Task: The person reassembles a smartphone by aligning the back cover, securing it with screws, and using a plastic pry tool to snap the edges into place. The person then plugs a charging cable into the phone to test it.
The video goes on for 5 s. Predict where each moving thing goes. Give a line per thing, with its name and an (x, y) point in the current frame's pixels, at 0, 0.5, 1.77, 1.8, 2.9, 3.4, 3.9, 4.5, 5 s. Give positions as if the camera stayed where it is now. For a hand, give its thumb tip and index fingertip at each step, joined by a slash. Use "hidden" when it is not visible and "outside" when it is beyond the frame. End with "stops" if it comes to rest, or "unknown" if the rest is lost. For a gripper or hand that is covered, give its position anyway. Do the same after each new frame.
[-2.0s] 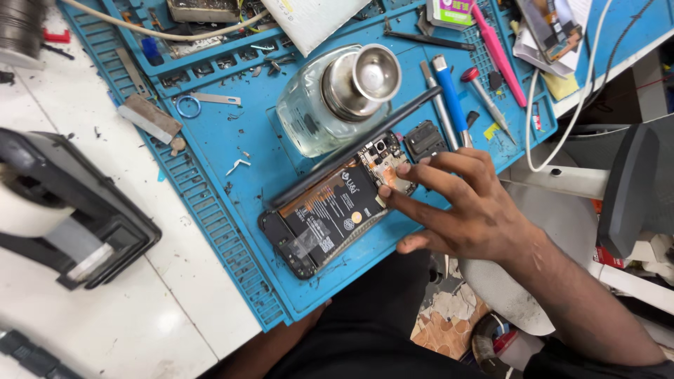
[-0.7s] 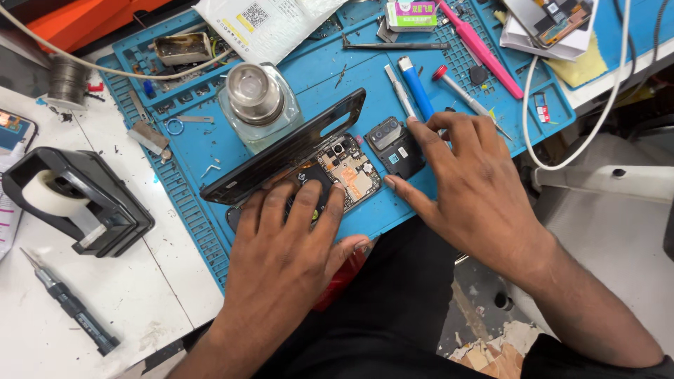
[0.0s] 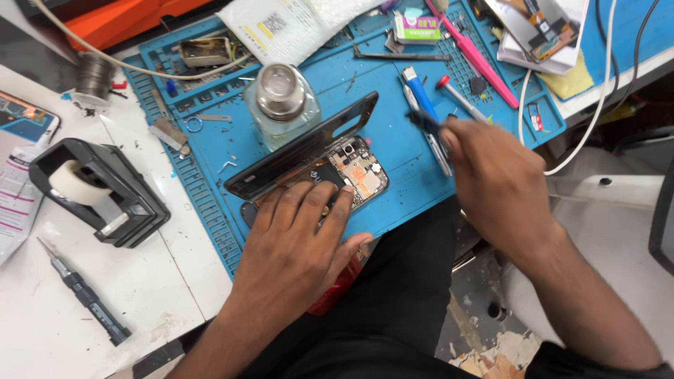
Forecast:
black motherboard cover plate with camera lens: (430, 125) (372, 259) (352, 161) (353, 161) (368, 178) (378, 193) (365, 185) (372, 176) (376, 175)
left hand: (366, 241)/(343, 192) (346, 256)/(357, 224) (348, 234)/(346, 183) (350, 234)/(349, 182) (351, 230)/(350, 177) (355, 212)/(350, 185) (377, 284)/(367, 262) (383, 287)/(378, 274) (399, 292)/(394, 280)
right hand: (440, 148)/(441, 136) (402, 279)/(388, 237) (376, 209)/(376, 161) (378, 210)/(375, 163) (408, 183)/(368, 152) (415, 203)/(390, 180) (376, 225)/(382, 165) (376, 203)/(392, 162) (383, 199)/(394, 166)

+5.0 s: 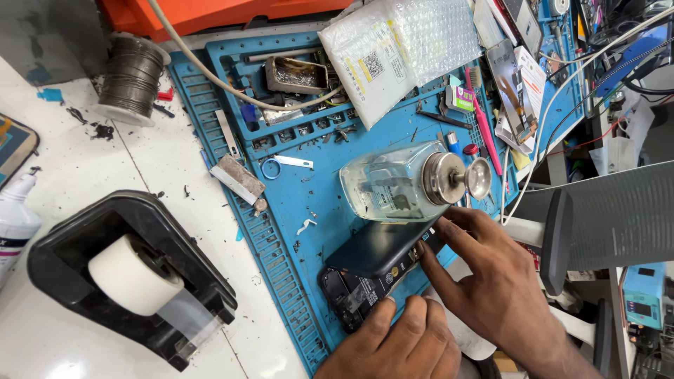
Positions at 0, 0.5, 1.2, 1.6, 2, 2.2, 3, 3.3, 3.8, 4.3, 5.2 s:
black motherboard cover plate with camera lens: (432, 235) (429, 238) (417, 221) (405, 227) (407, 228) (400, 231) (394, 232) (393, 229) (403, 223) (410, 219) (410, 219)
silver precision screwdriver with red cap: (480, 161) (480, 161) (480, 161) (480, 161) (480, 161) (480, 161) (480, 161) (480, 161) (478, 170) (493, 150) (519, 248)
left hand: (446, 343)/(434, 330) (443, 328)/(436, 300) (404, 267)/(418, 205) (389, 271)/(400, 223) (392, 271)/(405, 234) (400, 279)/(405, 241) (384, 271)/(381, 239) (390, 274)/(380, 240) (408, 273)/(393, 232) (447, 286)/(432, 257) (256, 254)/(265, 250)
right hand: (424, 253)/(435, 223) (427, 256)/(431, 221) (415, 251)/(416, 209) (436, 261)/(419, 235) (430, 260)/(417, 240) (429, 261)/(420, 245) (450, 249)/(441, 236) (489, 214)/(487, 211) (474, 195)/(478, 185) (492, 148)/(495, 141) (528, 255)/(564, 237)

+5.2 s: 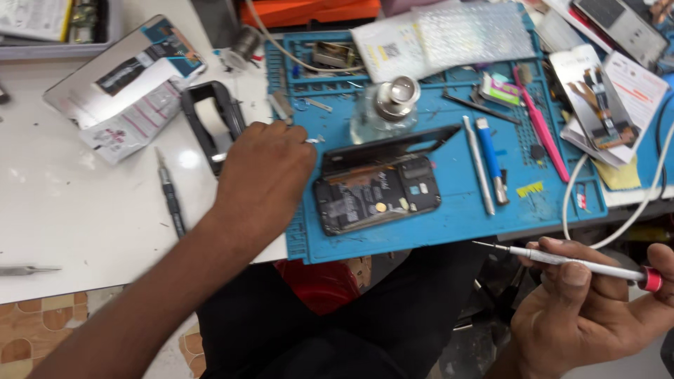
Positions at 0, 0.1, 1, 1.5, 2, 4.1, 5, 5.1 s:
silver precision screwdriver with red cap: (574, 263) (582, 272) (602, 303) (604, 310) (589, 300) outside outside outside
left hand: (289, 169)/(296, 171) (288, 168)/(295, 169) (296, 161)/(280, 151) (289, 151)/(274, 143) (419, 212)/(417, 205) unknown
right hand: (575, 266)/(645, 260) (582, 277)/(650, 272) (602, 312)/(660, 310) (620, 317)/(584, 305) (597, 302)/(646, 302) outside outside outside

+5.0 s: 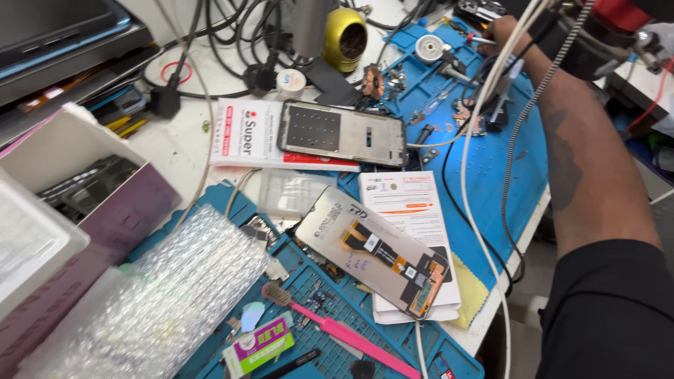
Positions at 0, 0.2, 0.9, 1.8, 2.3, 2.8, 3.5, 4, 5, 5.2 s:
silver precision screwdriver with red cap: (482, 40) (494, 19) hidden outside outside (380, 364) outside outside outside outside
right hand: (448, 47)/(458, 27) (464, 34)/(477, 24) (622, 177)/(606, 178) outside outside (346, 358)/(378, 307) outside outside outside outside

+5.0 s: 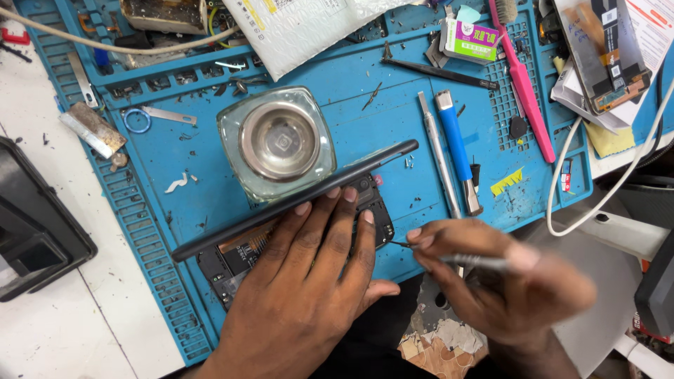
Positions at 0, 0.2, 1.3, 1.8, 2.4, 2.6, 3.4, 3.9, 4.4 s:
silver precision screwdriver with red cap: (469, 260) (433, 272) (438, 243) (523, 167) (522, 150) (519, 189) (455, 233) (460, 237) (460, 240)
left hand: (393, 299)/(363, 221) (388, 296)/(359, 217) (383, 290)/(354, 214) (386, 295)/(356, 213) (385, 299)/(356, 218) (368, 287)/(353, 214) (337, 265)/(349, 215) stops
right hand: (417, 243)/(469, 208) (423, 277)/(434, 260) (412, 252)/(450, 221) (483, 168)/(586, 123) (479, 149)/(592, 104) (477, 185)/(592, 147) (416, 237)/(495, 205) (420, 241)/(500, 211) (420, 243)/(500, 217)

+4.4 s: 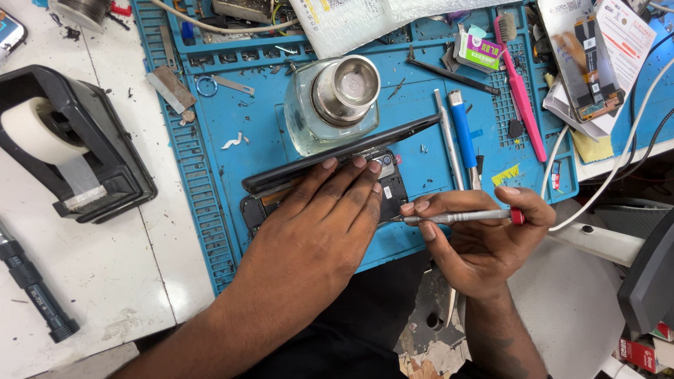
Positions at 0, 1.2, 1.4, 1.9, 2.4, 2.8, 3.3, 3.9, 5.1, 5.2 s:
silver precision screwdriver with red cap: (465, 217) (429, 213) (424, 206) (517, 170) (490, 154) (507, 148) (469, 138) (471, 137) (435, 148) (441, 143)
left hand: (358, 233)/(371, 192) (350, 226)/(370, 183) (348, 223)/(371, 179) (348, 225)/(370, 181) (345, 251)/(347, 212) (390, 269)/(367, 198) (412, 268)/(368, 190) (413, 272)/(369, 193) (408, 261)/(371, 188) (407, 260)/(370, 188)
right hand: (429, 223)/(501, 192) (392, 217)/(435, 191) (400, 217)/(434, 188) (474, 177)/(557, 121) (466, 155)/(542, 109) (480, 144)/(568, 110) (440, 139)/(504, 103) (442, 141)/(504, 105) (409, 152)/(451, 125) (409, 150)/(454, 124)

